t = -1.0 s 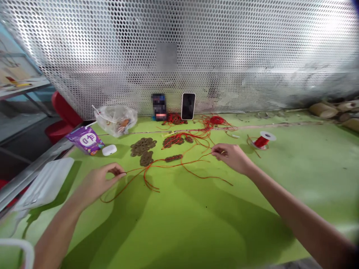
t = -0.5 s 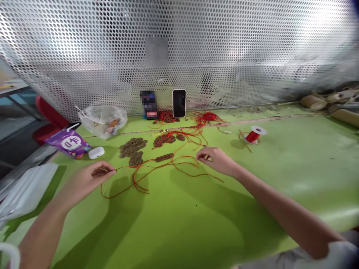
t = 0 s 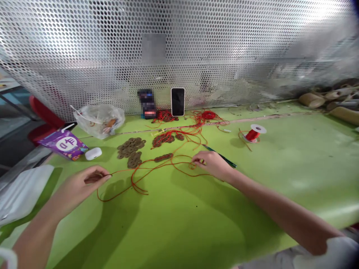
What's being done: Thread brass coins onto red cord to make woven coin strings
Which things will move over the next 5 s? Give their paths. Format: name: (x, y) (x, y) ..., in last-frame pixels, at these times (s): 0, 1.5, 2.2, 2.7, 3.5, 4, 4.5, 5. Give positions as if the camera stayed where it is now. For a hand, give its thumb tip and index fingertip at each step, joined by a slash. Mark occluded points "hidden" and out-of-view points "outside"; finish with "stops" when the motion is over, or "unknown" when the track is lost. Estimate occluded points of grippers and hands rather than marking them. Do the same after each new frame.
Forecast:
red cord with threaded brass coins: (130, 170) (137, 174) (159, 170) (161, 175) (160, 174) (161, 174) (169, 170) (167, 174)
left hand: (113, 176)/(109, 179) (120, 180)/(119, 180) (109, 184)/(111, 183) (109, 187)/(112, 184) unknown
right hand: (197, 162)/(192, 165) (202, 162)/(197, 164) (232, 151)/(227, 147) (232, 159)/(225, 159) (229, 162)/(227, 165) (232, 156)/(230, 159) (244, 146)/(242, 147) (178, 176)/(174, 165)

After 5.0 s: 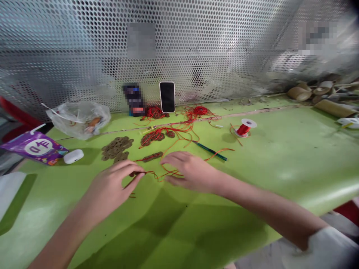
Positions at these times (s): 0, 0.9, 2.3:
red cord with threaded brass coins: (154, 176) (147, 171) (118, 189)
left hand: (142, 173)/(143, 174) (142, 174)/(143, 159) (109, 184)/(113, 185)
right hand: (166, 178)/(161, 167) (150, 171)/(151, 176) (127, 160)/(133, 162)

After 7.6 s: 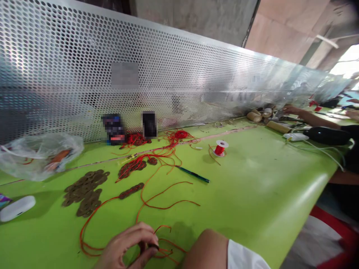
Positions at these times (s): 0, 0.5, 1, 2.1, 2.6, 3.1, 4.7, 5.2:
red cord with threaded brass coins: hidden hidden (152, 241) (157, 236) (138, 217) (91, 203) (89, 233) (60, 239)

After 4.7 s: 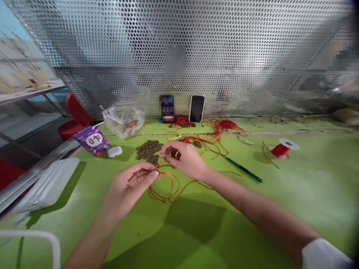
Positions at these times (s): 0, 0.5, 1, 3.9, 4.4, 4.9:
red cord with threaded brass coins: (163, 178) (153, 173) (152, 171) hidden hidden (212, 207)
left hand: (157, 173)/(156, 173) (143, 168)/(145, 166) (143, 167)/(145, 165) unknown

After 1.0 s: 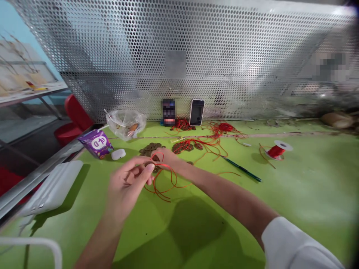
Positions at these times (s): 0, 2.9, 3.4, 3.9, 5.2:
red cord with threaded brass coins: (162, 170) hidden hidden (217, 205) (185, 171)
brass coin: hidden (216, 194) (217, 193) (219, 196) (179, 167)
right hand: (154, 164)/(152, 164) (219, 203)/(211, 192) (220, 202)/(212, 190) (220, 206)/(215, 198) (250, 159)/(250, 154)

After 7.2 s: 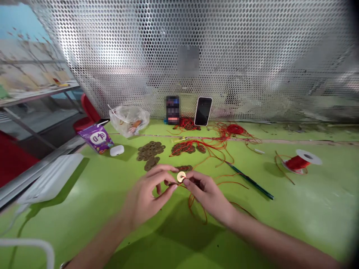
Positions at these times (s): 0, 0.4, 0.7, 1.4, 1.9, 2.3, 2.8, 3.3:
red cord with threaded brass coins: (182, 187) (183, 185) (179, 181) (179, 180) (180, 183) (182, 187) (182, 187) (185, 190)
brass coin: (181, 176) (183, 179) (186, 181) (186, 180) (183, 184) (186, 183) (184, 184) (182, 185)
left hand: (172, 184)/(174, 189) (174, 181)/(174, 182) (174, 176)/(171, 182) (174, 174)/(170, 181) (176, 178)/(174, 183) (180, 184)/(178, 187) stops
right hand: (183, 179)/(180, 187) (185, 180)/(181, 183) (186, 182)/(183, 184) (189, 184)/(188, 185) (186, 185)/(184, 187) (190, 184)/(194, 189) (189, 184)/(194, 188) (187, 188)/(190, 193)

